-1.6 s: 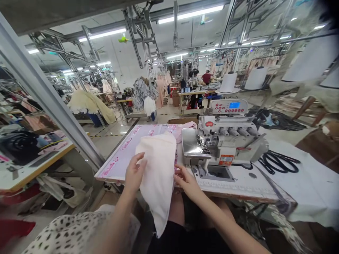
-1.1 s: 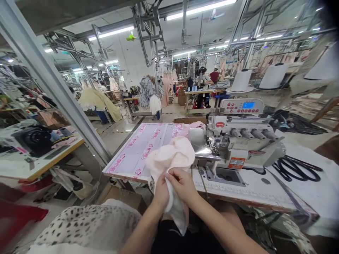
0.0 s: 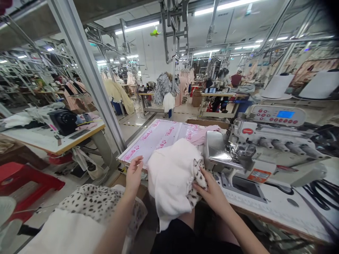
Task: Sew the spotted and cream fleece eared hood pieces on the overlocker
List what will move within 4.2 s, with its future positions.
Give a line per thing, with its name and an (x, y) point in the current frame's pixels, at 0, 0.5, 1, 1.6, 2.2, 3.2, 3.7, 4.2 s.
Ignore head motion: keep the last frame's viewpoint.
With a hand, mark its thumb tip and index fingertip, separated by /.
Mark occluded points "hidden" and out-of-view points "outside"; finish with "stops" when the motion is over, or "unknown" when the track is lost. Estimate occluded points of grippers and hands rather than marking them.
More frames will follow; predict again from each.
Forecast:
sewn cream and spotted fleece hood: (175, 180) (178, 180) (193, 195) (169, 176) (168, 178) (156, 160) (138, 146) outside
left hand: (144, 162)/(143, 158) (162, 159)/(163, 159) (132, 147)/(134, 148) (135, 145)/(136, 147) (137, 150)/(137, 152) (120, 135)/(119, 134) (21, 162)/(28, 157) outside
right hand: (196, 183)/(199, 166) (200, 182)/(202, 177) (234, 163)/(234, 158) (192, 157)/(189, 156) (183, 154)/(185, 157) (186, 135)/(195, 140) (192, 121)/(191, 124) (107, 162)/(105, 164)

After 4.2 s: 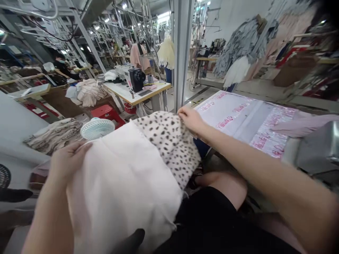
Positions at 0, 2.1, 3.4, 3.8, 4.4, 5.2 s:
cream fleece hood lining piece: hidden hidden hidden outside outside (296, 193)

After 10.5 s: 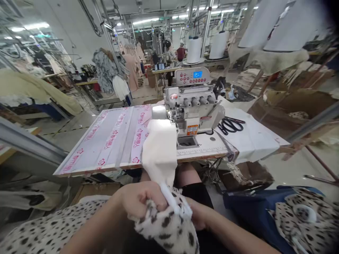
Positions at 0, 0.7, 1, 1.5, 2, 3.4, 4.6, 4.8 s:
spotted fleece hood piece with ears: (168, 222) (140, 201) (143, 203) (145, 196) (141, 212) (147, 195) (157, 191) (157, 191)
left hand: (155, 225)/(148, 222) (109, 198)/(117, 207) (121, 203)/(132, 225) (128, 206)/(130, 196) (137, 251)/(141, 229) (127, 204)/(131, 190) (131, 195)/(136, 185) (131, 195)/(137, 185)
right hand: (169, 194)/(169, 217) (151, 201)/(147, 206) (157, 209)/(153, 216) (174, 205)/(171, 210) (160, 200)/(156, 211) (173, 189)/(169, 190) (180, 192)/(181, 188) (179, 192)/(180, 188)

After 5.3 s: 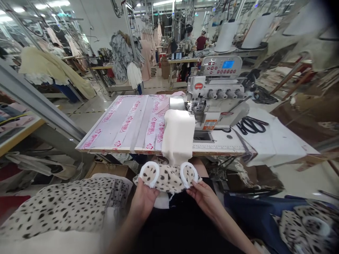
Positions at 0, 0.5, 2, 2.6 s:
left hand: (143, 176)/(149, 167) (142, 176)/(149, 167) (158, 180)/(153, 169) (155, 177)/(150, 167)

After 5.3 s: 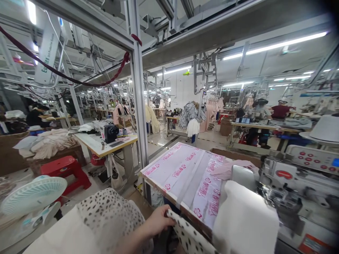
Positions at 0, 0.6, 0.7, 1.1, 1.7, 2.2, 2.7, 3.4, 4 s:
cream fleece hood lining piece: (246, 220) (246, 220) (246, 220) (278, 245) (283, 246) (275, 243) outside outside (229, 250)
spotted fleece hood piece with ears: (193, 237) (212, 224) (204, 226) (230, 229) (241, 235) (239, 231) (241, 232) (247, 239) (244, 239)
left hand: (175, 225)/(172, 218) (218, 153)/(221, 152) (238, 165)/(241, 165) (254, 184)/(254, 186) (266, 199)/(262, 200) (259, 201)/(257, 202) (263, 202)/(259, 202) (267, 203)/(263, 203) (264, 198)/(262, 195)

